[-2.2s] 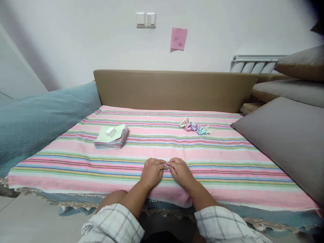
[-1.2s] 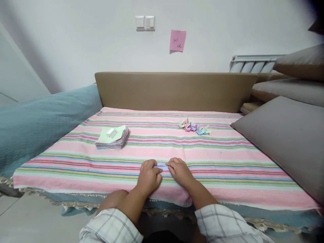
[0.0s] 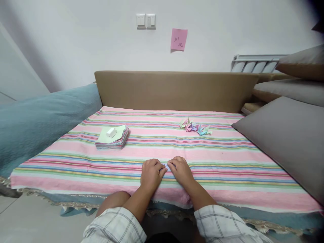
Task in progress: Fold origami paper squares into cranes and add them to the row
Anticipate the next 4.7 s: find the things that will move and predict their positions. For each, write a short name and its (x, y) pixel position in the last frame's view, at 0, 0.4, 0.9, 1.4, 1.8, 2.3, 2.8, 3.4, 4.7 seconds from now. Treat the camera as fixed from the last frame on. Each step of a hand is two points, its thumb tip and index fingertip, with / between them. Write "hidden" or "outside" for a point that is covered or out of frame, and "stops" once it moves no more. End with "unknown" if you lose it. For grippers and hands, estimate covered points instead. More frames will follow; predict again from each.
left hand: (166, 169)/(165, 168) (165, 168)/(162, 169) (166, 169)/(166, 166) (163, 169)/(167, 166) (163, 169)/(168, 168) (163, 170)/(167, 170) (167, 172)/(167, 170) (167, 170)/(169, 170) (164, 166)/(154, 149)
right hand: (169, 163)/(168, 163) (169, 165)/(168, 165) (170, 169)/(168, 169) (170, 169)/(167, 169) (171, 171)/(168, 170) (172, 171)/(170, 171) (172, 171)/(171, 172) (173, 172)/(171, 169) (169, 165)/(167, 164)

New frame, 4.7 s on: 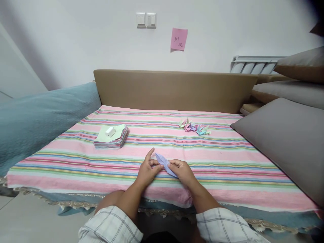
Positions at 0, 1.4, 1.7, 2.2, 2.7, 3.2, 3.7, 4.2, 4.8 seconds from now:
left hand: (162, 165)/(153, 149) (163, 168)/(165, 167) (161, 168)/(164, 167) (159, 169)/(165, 170) (162, 170)/(166, 168) (166, 171)/(167, 171) (166, 168)/(168, 166) (167, 162)/(169, 163) (166, 162)/(164, 163)
right hand: (168, 164)/(165, 164) (168, 169)/(165, 167) (168, 171)/(164, 169) (169, 172)/(164, 170) (170, 174)/(166, 172) (171, 175)/(167, 171) (172, 173)/(168, 165) (167, 166)/(166, 162) (167, 164)/(166, 165)

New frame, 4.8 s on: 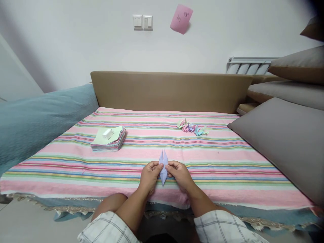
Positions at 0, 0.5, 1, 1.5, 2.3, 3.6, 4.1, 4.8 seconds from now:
lavender folded origami paper: (164, 167) (163, 168) (163, 169) (165, 169) (164, 170) (165, 175) stops
left hand: (164, 164)/(162, 164) (162, 164)/(161, 166) (163, 165)/(162, 168) (165, 168)/(160, 165) (166, 168)/(160, 163) (169, 171)/(162, 168) (171, 175)/(163, 168) (171, 173)/(164, 173)

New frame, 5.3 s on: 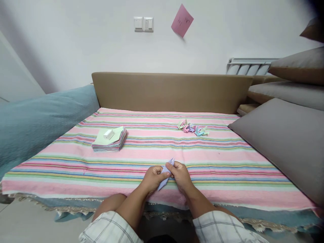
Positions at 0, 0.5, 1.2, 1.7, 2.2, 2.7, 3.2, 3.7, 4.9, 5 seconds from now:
lavender folded origami paper: (166, 173) (166, 174) (167, 174) (167, 173) (168, 165) (162, 165) (161, 162) (162, 166) (161, 168) (161, 169)
left hand: (171, 173)/(166, 177) (171, 174)/(165, 178) (172, 174)/(168, 176) (173, 176)/(169, 177) (171, 172)/(165, 173) (164, 165)/(161, 164) (168, 187)/(168, 173) (166, 200)/(167, 175) (156, 189)/(164, 171) (156, 189)/(164, 171)

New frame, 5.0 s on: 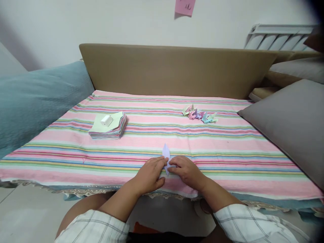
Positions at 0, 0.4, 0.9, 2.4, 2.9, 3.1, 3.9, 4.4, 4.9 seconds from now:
left hand: (161, 178)/(170, 161) (162, 180)/(170, 171) (162, 168)/(167, 158) (165, 158)/(164, 160) (165, 157)/(164, 159) (165, 157)/(164, 160) (164, 154)/(163, 157) (164, 153)/(163, 155) (162, 154)/(161, 151)
right hand: (172, 170)/(167, 171) (176, 167)/(169, 169) (174, 165)/(168, 161) (169, 158)/(169, 159) (169, 158)/(169, 159) (169, 157)/(169, 159) (169, 154)/(170, 158) (169, 152)/(170, 157) (169, 153)/(168, 152)

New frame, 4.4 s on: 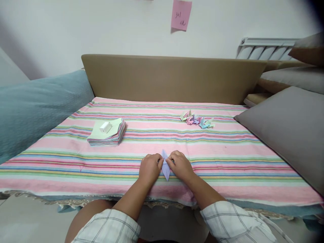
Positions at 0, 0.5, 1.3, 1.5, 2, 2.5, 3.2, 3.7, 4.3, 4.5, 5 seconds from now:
left hand: (163, 160)/(162, 162) (161, 160)/(160, 158) (162, 160)/(163, 157) (163, 160)/(163, 157) (160, 166)/(165, 162) (162, 170)/(167, 164) stops
right hand: (168, 159)/(170, 163) (168, 159)/(167, 158) (167, 159)/(165, 158) (167, 160)/(166, 157) (167, 160)/(165, 158) (167, 160)/(165, 157) (168, 162)/(165, 158) (167, 161)/(164, 159) (168, 161)/(164, 155) (168, 162)/(165, 161) (168, 164)/(165, 163)

